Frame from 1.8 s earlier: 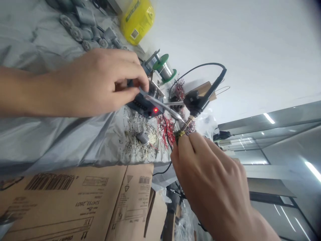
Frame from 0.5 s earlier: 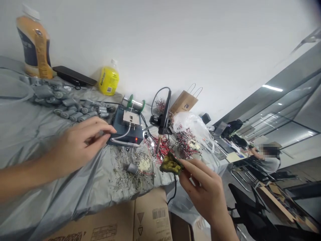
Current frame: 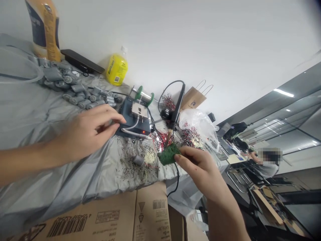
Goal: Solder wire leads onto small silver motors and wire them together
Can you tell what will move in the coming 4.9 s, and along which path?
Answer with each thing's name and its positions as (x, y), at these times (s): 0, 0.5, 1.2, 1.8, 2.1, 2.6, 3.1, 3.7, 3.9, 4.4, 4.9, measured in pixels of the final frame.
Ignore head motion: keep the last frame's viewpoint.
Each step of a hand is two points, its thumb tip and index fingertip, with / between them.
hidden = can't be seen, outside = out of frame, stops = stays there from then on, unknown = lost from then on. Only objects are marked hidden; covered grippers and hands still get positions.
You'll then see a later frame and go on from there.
green and yellow sponge: (169, 155) (173, 155) (166, 149) (181, 144) (179, 142) (177, 141) (179, 141) (171, 150) (174, 148) (171, 151) (175, 143)
right hand: (174, 153)/(185, 167) (178, 153)/(185, 168) (173, 147)/(180, 163) (185, 145)/(185, 159) (184, 147)/(182, 158) (181, 148)/(184, 162) (183, 149)/(190, 166) (180, 152)/(187, 166) (180, 153)/(186, 167) (181, 153)/(186, 165) (183, 147)/(191, 161)

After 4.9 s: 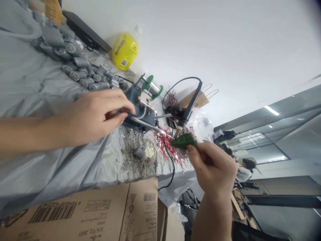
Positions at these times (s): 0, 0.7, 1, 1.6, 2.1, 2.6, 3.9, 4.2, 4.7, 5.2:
green and yellow sponge: (184, 141) (185, 138) (187, 140) (189, 136) (183, 145) (208, 136) hidden (191, 151) (179, 143) (178, 148)
right hand: (191, 147)/(199, 162) (191, 144)/(198, 160) (192, 144)/(200, 160) (194, 145)/(203, 161) (190, 146)/(199, 163) (213, 143)/(217, 158) unknown

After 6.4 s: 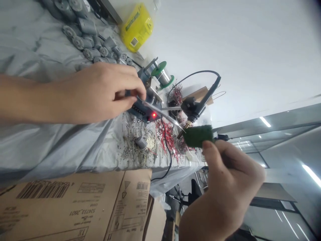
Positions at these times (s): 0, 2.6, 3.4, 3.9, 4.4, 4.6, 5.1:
green and yellow sponge: (199, 136) (237, 155) (186, 144) (196, 134) (197, 134) (194, 131) (202, 132)
right hand: (202, 142)/(209, 164) (242, 163)/(244, 177) (195, 150)/(203, 170) (200, 139)/(201, 156) (199, 141)/(207, 161) (198, 141)/(208, 161) (206, 141)/(214, 163)

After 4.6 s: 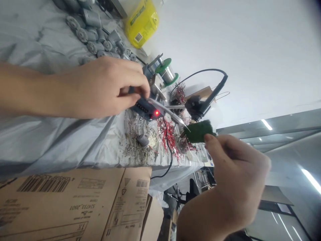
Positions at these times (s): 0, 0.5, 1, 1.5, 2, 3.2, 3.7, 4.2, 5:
green and yellow sponge: (199, 131) (207, 133) (203, 133) (201, 135) (197, 137) (259, 157) (226, 167) (207, 157) (179, 144)
left hand: (143, 93)/(146, 98) (141, 91)/(147, 99) (140, 93)/(146, 100) (140, 93)/(147, 100) (140, 92)/(146, 99) (143, 95)/(148, 101) (139, 90)/(139, 90) (140, 91)/(142, 90) (129, 94)/(142, 93)
right hand: (203, 142)/(212, 162) (211, 142)/(219, 165) (206, 142)/(213, 162) (205, 141)/(213, 163) (205, 140)/(211, 160) (263, 165)/(258, 170) (233, 175)/(230, 181) unknown

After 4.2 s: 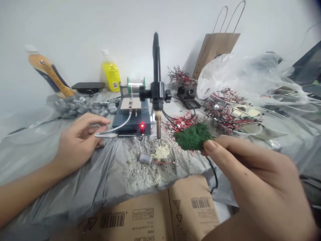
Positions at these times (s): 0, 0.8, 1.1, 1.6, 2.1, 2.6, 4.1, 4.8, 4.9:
green and yellow sponge: (212, 142) (169, 145) (166, 143) (169, 146) (164, 148) (175, 142) (164, 152) (163, 149) (168, 148)
left hand: (107, 128)/(108, 126) (104, 135)/(110, 127) (105, 135)/(111, 128) (106, 132)/(111, 128) (105, 132)/(110, 127) (105, 131)/(110, 128) (103, 134)/(112, 130) (105, 132)/(112, 129) (105, 132)/(113, 130)

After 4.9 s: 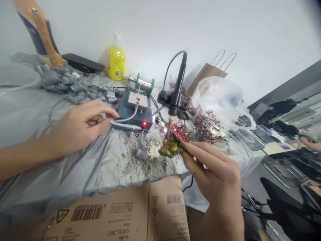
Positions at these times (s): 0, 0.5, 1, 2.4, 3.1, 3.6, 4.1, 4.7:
green and yellow sponge: (172, 147) (165, 145) (170, 149) (167, 142) (189, 152) (179, 148) (170, 152) (173, 142)
right hand: (183, 148)/(176, 146) (178, 152)/(171, 149) (178, 149)/(172, 147) (179, 147)/(172, 146) (197, 158)/(198, 161) (188, 153)/(185, 155) (182, 155)/(178, 159) (183, 154)/(178, 161)

